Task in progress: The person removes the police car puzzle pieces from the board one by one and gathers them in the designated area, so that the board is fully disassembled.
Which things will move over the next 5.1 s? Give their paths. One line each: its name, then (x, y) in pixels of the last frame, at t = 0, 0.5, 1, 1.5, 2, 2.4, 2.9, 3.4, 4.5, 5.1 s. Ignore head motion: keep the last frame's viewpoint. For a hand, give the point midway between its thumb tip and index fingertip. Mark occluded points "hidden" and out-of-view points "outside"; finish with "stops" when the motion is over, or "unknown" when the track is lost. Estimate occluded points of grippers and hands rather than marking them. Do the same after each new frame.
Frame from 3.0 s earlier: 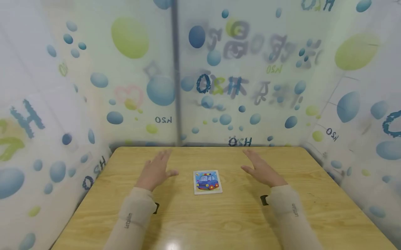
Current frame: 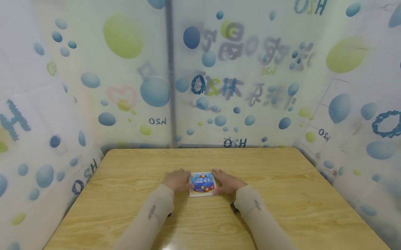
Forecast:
left hand: (189, 180) (199, 176) (205, 177) (207, 178) (207, 179) (207, 179) (208, 179) (208, 179) (207, 173) (207, 174)

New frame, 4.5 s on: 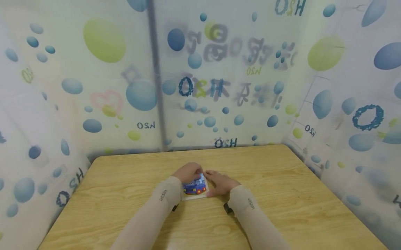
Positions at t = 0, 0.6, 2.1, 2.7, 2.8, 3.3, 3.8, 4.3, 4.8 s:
light blue puzzle piece: (201, 177) (201, 177) (200, 176) (200, 176) (200, 176) (200, 176) (199, 174) (199, 173) (195, 172)
left hand: (198, 175) (198, 176) (198, 175) (198, 174) (198, 174) (198, 173) (197, 171) (193, 171) (189, 169)

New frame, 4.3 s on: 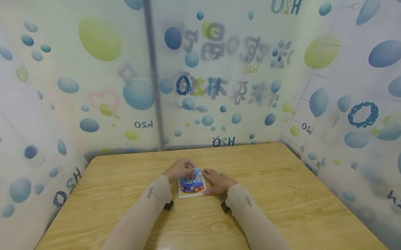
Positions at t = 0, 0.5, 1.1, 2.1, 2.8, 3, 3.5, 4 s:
light blue puzzle piece: (197, 172) (193, 170) (183, 172) (166, 173) (157, 175) (152, 177) (147, 182) (144, 184)
left hand: (191, 170) (187, 168) (177, 169) (160, 171) (152, 173) (148, 174) (145, 179) (143, 180)

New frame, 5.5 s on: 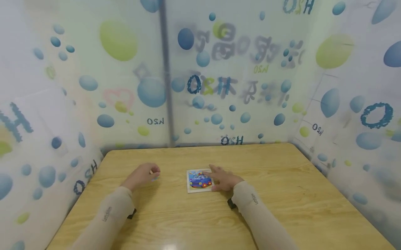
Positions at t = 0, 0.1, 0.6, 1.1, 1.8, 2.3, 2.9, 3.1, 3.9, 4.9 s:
left hand: (157, 174) (161, 177) (179, 187) (187, 191) (187, 193) (183, 185) (187, 175) stops
right hand: (203, 180) (202, 181) (202, 182) (197, 179) (194, 180) (200, 176) (203, 178) stops

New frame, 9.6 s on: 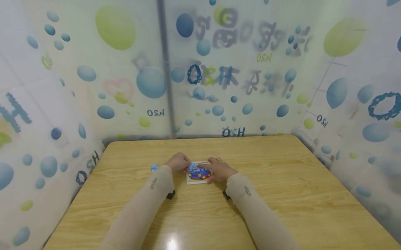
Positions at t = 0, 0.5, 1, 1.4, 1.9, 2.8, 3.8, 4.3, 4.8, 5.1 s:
light blue puzzle piece: (193, 165) (193, 165) (192, 166) (191, 167) (186, 166) (169, 164) (143, 168) (136, 170) (129, 170) (127, 170)
left hand: (187, 165) (187, 164) (187, 164) (185, 164) (182, 163) (166, 162) (137, 166) (131, 167) (124, 168) (121, 168)

